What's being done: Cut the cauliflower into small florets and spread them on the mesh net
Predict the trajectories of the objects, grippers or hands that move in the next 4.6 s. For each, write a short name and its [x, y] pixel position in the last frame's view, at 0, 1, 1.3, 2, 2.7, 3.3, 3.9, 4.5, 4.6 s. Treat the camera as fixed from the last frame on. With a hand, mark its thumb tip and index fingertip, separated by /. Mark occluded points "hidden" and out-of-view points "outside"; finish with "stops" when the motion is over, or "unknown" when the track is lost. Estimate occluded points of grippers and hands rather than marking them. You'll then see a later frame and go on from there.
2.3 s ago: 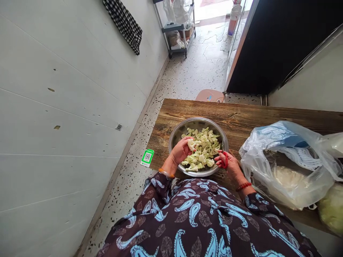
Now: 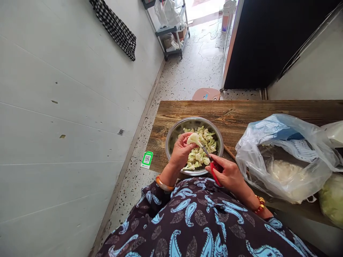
cauliflower floret with long stem: [194, 139] [195, 142] [196, 141] [196, 142] [197, 144] [197, 144] [197, 146] stops
left hand: [199, 144]/[194, 135] [201, 147]/[195, 139] [201, 147]/[194, 138] [202, 147]/[195, 139] [204, 149]/[197, 141] [203, 150]/[197, 142] [204, 151]/[198, 144] [202, 152]/[196, 145] [201, 151]/[195, 144]
right hand: [207, 167]/[205, 155] [211, 169]/[209, 158] [212, 169]/[210, 158] [213, 170]/[209, 159] [214, 170]/[210, 166] [212, 170]/[210, 161] [212, 169]/[210, 165] [209, 167]/[209, 162] [210, 168]/[209, 162]

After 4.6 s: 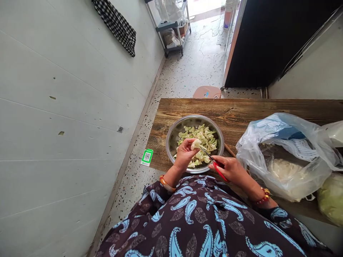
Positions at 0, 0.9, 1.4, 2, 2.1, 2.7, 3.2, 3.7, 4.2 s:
red-handled scissors: [214, 163] [212, 149] [214, 150] [209, 152] [208, 153] [211, 152] [222, 146] [218, 143] [217, 149]
cauliflower floret with long stem: [196, 145] [203, 151] [203, 153] [202, 152] [202, 153] [202, 153] [211, 149] hidden hidden
left hand: [202, 149]/[196, 142] [209, 155]/[206, 149] [206, 155]/[205, 155] [201, 152]/[201, 154] [201, 152]/[201, 154] [201, 152]/[199, 155] [184, 144]/[183, 143] [182, 136]/[180, 136] [181, 147]/[181, 147]
right hand: [211, 166]/[210, 160] [209, 153]/[209, 143] [207, 155]/[209, 144] [204, 154]/[206, 146] [204, 155]/[205, 146] [204, 157]/[206, 147] [211, 150]/[216, 143] [210, 144]/[215, 140] [210, 149]/[214, 145]

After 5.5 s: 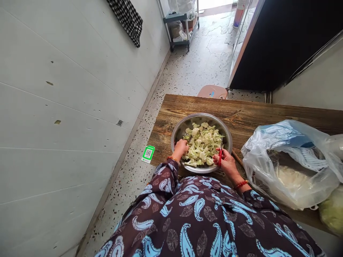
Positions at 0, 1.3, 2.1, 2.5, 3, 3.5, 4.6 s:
red-handled scissors: [220, 153] [221, 153] [221, 152] [221, 151] [214, 143] [217, 142] [212, 154]
large cauliflower floret: hidden hidden [192, 141] [192, 142] [197, 144] [201, 145] [192, 144]
left hand: [188, 147]/[189, 145] [194, 159]/[198, 147] [192, 138]/[193, 136] [188, 137]/[193, 137] [190, 139]/[200, 141] [194, 141]/[199, 140] [193, 147]/[193, 144]
right hand: [214, 155]/[216, 150] [215, 154]/[217, 149] [215, 153]/[216, 149] [214, 152]/[217, 148] [207, 149]/[212, 135] [208, 147]/[215, 136] [208, 158]/[206, 147]

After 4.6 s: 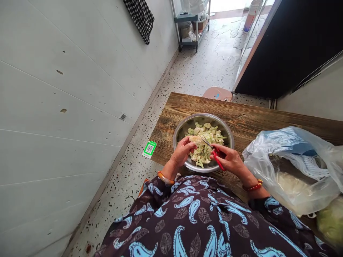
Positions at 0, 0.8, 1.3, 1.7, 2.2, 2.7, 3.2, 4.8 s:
red-handled scissors: [214, 153] [209, 156] [208, 156] [211, 158] [214, 158] [215, 160] [213, 161] [224, 153]
large cauliflower floret: [196, 141] [191, 145] [190, 145] [192, 146] [197, 148] [201, 150] [201, 151] hidden
left hand: [197, 144]/[196, 141] [193, 148]/[194, 147] [191, 149]/[192, 149] [195, 150]/[194, 148] [201, 153]/[200, 152] [204, 154]/[204, 155] [201, 152]/[203, 154] [208, 156]/[210, 145]
right hand: [210, 157]/[209, 146] [204, 159]/[200, 151] [205, 158]/[202, 156] [207, 161]/[205, 153] [209, 163]/[206, 153] [210, 163]/[207, 155] [209, 162]/[207, 158] [220, 150]/[217, 146]

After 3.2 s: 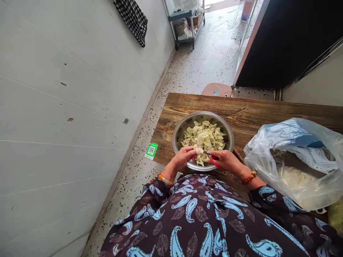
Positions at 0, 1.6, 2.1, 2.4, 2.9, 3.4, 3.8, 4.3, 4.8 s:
red-handled scissors: [212, 159] [223, 151] [223, 151] [221, 152] [218, 151] [222, 152] [221, 153] stops
left hand: [198, 151]/[201, 153] [204, 155]/[205, 144] unknown
right hand: [207, 160]/[206, 157] [218, 148]/[217, 144] [218, 148]/[218, 145] [215, 150]/[215, 147] [214, 149]/[216, 145] [217, 149]/[219, 146] stops

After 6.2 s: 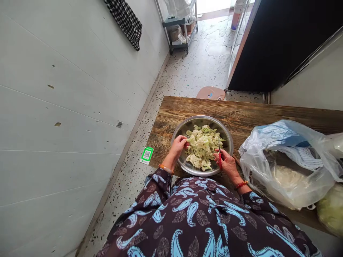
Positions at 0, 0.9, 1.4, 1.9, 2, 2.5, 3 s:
left hand: [188, 139]/[186, 140] [193, 133]/[192, 130] [187, 147]/[190, 147] [193, 153]/[192, 151] [193, 151]/[192, 151] [189, 138]/[189, 136] [195, 133]/[194, 135]

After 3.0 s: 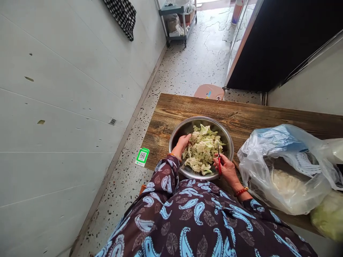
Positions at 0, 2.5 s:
red-handled scissors: [219, 161] [190, 159]
pile of cauliflower pieces: [202, 149] [213, 151]
left hand: [194, 136]/[192, 137] [194, 151]/[197, 146]

